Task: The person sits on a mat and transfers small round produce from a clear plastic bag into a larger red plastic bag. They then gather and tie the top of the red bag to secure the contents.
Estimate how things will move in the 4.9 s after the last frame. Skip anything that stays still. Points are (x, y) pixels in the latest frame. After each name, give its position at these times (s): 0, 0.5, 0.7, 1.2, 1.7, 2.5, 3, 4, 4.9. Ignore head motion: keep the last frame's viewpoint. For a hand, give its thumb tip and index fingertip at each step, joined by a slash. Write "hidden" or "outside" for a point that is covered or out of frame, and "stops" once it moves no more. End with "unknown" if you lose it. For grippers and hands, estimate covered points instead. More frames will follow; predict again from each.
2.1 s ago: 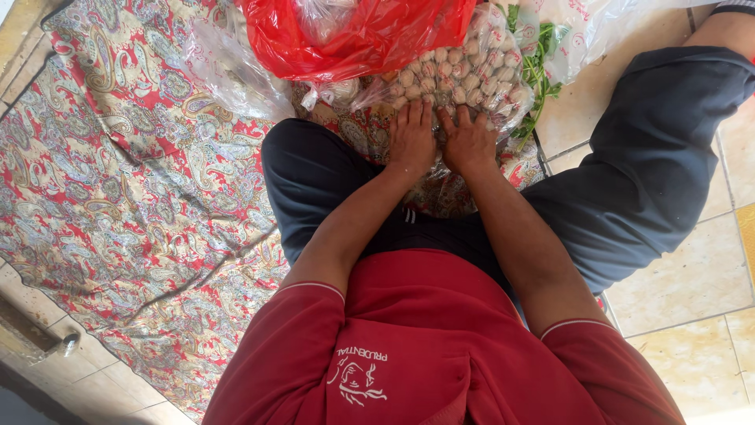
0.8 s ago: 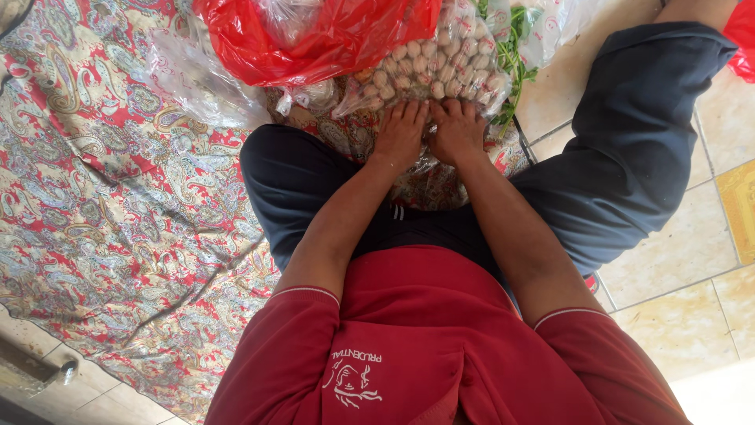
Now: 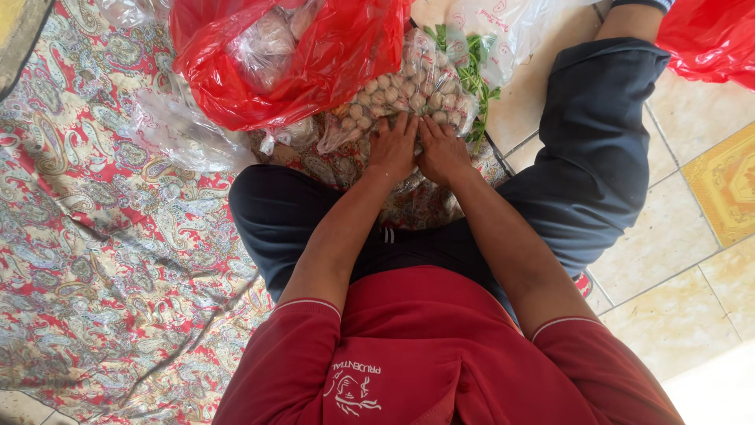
left hand: (409, 160)/(413, 113) (407, 154)/(419, 111) (402, 155)/(423, 115) (427, 159)/(441, 113) (420, 158)/(438, 118) (415, 151)/(431, 116) (425, 157)/(430, 117) (419, 162)/(434, 129) (420, 150)/(417, 113)
right hand: (420, 160)/(422, 118) (420, 162)/(423, 122) (435, 140)/(438, 112) (437, 152)/(447, 121) (462, 115)/(475, 103) (456, 115)/(445, 103) (444, 95)/(443, 66) (436, 107)/(440, 93) (431, 126)/(424, 108)

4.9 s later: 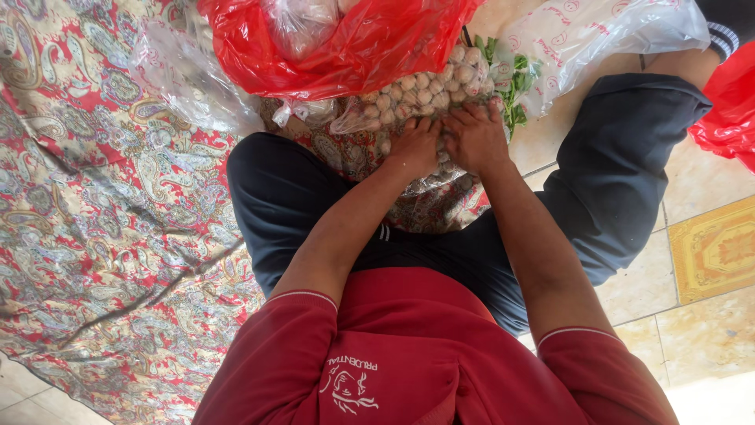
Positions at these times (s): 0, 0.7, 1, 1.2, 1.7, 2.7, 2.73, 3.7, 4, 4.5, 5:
clear plastic bag of small pale balls: (432, 102) (438, 112) (435, 114) (438, 110) (441, 110) (448, 111) (448, 112) (445, 112) (448, 114) (440, 107) (436, 108)
left hand: (432, 158)/(437, 121) (444, 163)/(446, 120) (447, 163)/(446, 123) (445, 162)/(444, 123) (443, 160)/(449, 121) (444, 164)/(450, 125) (443, 164)/(450, 125) (438, 168)/(448, 124) (437, 169)/(448, 126) (443, 160)/(436, 118) (438, 163)/(438, 120)
right hand: (449, 138)/(446, 118) (467, 104)/(466, 79) (457, 110)/(459, 70) (460, 112)/(468, 81) (471, 100)/(472, 87) (475, 85)/(479, 75) (474, 84)/(477, 72) (461, 63)/(460, 56) (470, 86)/(465, 72) (452, 99)/(458, 89) (449, 100)/(452, 87)

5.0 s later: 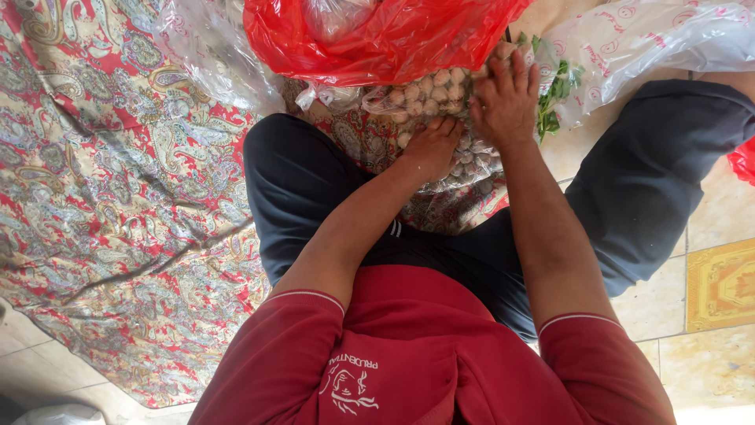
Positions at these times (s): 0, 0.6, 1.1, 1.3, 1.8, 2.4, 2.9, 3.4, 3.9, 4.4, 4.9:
clear plastic bag of small pale balls: (459, 105) (466, 110) (471, 112) (470, 111) (468, 110) (469, 110) (474, 107) (480, 116) (476, 116) (470, 117) (467, 120)
left hand: (453, 163)/(459, 118) (448, 169)/(462, 127) (448, 169)/(465, 128) (448, 169)/(463, 128) (448, 167)/(464, 127) (450, 167)/(464, 126) (441, 163)/(454, 136) (321, 172)/(296, 144) (321, 160)/(299, 138) stops
right hand: (473, 99)/(479, 86) (487, 77)/(489, 59) (472, 73)/(458, 62) (474, 79)/(461, 63) (461, 83)/(461, 65) (452, 94)/(458, 62) (429, 98)/(467, 52) (449, 89)/(468, 57) (444, 97)/(464, 63) (436, 98)/(438, 65) (423, 99)/(432, 69)

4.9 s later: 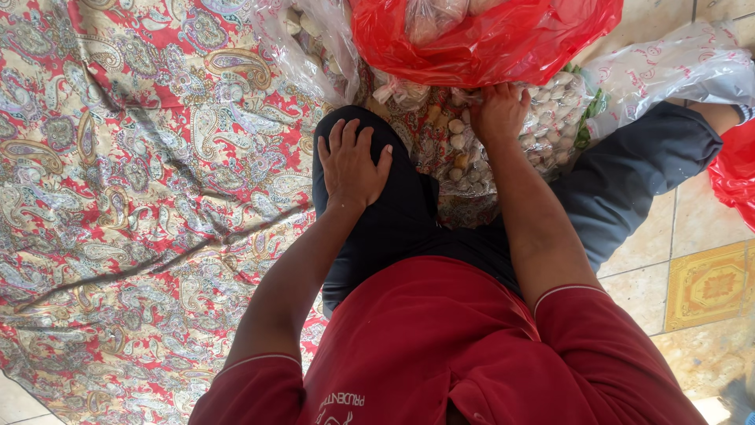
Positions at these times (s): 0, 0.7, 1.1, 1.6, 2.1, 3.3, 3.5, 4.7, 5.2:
clear plastic bag of small pale balls: (512, 132) (514, 132) (516, 130) (519, 133) (521, 134) (527, 131) (531, 132) (508, 141) (513, 145)
left hand: (388, 149)/(368, 129) (391, 148)/(372, 129) (391, 146)/(372, 127) (414, 138)/(404, 120) (468, 110)/(461, 104) (466, 124)/(466, 121) (468, 118)/(469, 115) (434, 225)/(435, 214) (465, 177)/(479, 168)
right hand: (473, 107)/(486, 79) (462, 100)/(476, 76) (471, 106)/(481, 82) (485, 211)/(492, 195) (478, 209)/(483, 193) (469, 189)/(472, 186) (463, 184)/(464, 181) (454, 220)/(463, 188) (439, 224)/(451, 196)

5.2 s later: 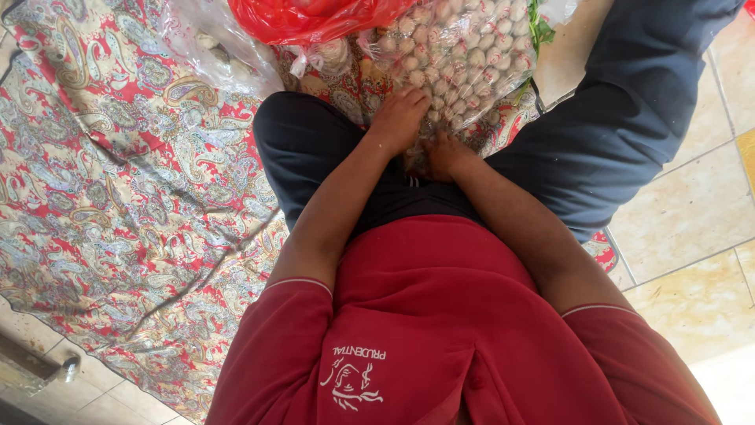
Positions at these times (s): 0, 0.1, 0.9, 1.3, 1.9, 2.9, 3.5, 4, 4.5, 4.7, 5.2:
clear plastic bag of small pale balls: (457, 59) (460, 57) (467, 51) (467, 52) (461, 51) (458, 50) (451, 47) (446, 50) (448, 43) stops
left hand: (416, 116)/(426, 101) (413, 120)/(424, 105) (422, 150)/(439, 121) (420, 149)/(439, 122) (434, 137)/(453, 110) (440, 146)/(459, 114) (445, 145)/(463, 112) (448, 148)/(466, 110) (454, 147)/(464, 111) (441, 149)/(458, 109) (442, 144)/(458, 108)
right hand: (414, 174)/(422, 141) (415, 175)/(420, 145) (438, 146)/(449, 106) (442, 144)/(455, 109) (449, 143)/(460, 113) (472, 134)/(477, 102) (499, 122)/(491, 96) (498, 141)/(492, 97) (515, 65)/(508, 50) (515, 69)/(506, 47) (497, 79)/(488, 77)

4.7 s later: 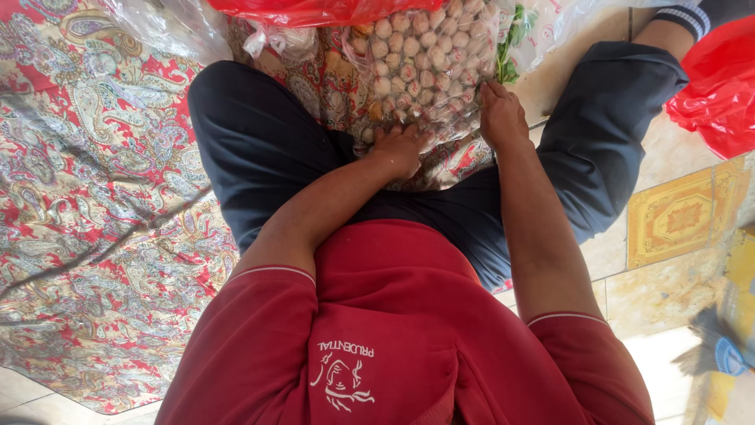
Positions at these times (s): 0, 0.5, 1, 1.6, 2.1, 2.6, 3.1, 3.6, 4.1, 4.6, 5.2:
clear plastic bag of small pale balls: (427, 65) (430, 65) (431, 64) (434, 64) (433, 64) (435, 66) (439, 62) (444, 62) (445, 63) (442, 65) (439, 68)
left hand: (407, 165)/(430, 131) (409, 160)/(429, 129) (410, 156)/(424, 120) (427, 157)/(431, 114) (433, 142)/(424, 97) (426, 145)/(422, 106) (422, 135)/(414, 94) (427, 140)/(430, 99) (429, 144)/(439, 103) (439, 140)/(442, 102) (437, 142)/(441, 105)
right hand: (486, 107)/(483, 85) (470, 112)/(462, 107) (463, 125)/(454, 108) (453, 141)/(443, 112) (449, 141)/(445, 113) (448, 143)/(445, 113) (450, 144)/(446, 114) (448, 139)/(454, 100) (443, 141)/(451, 105) (463, 120)/(467, 89) (484, 109)/(484, 103)

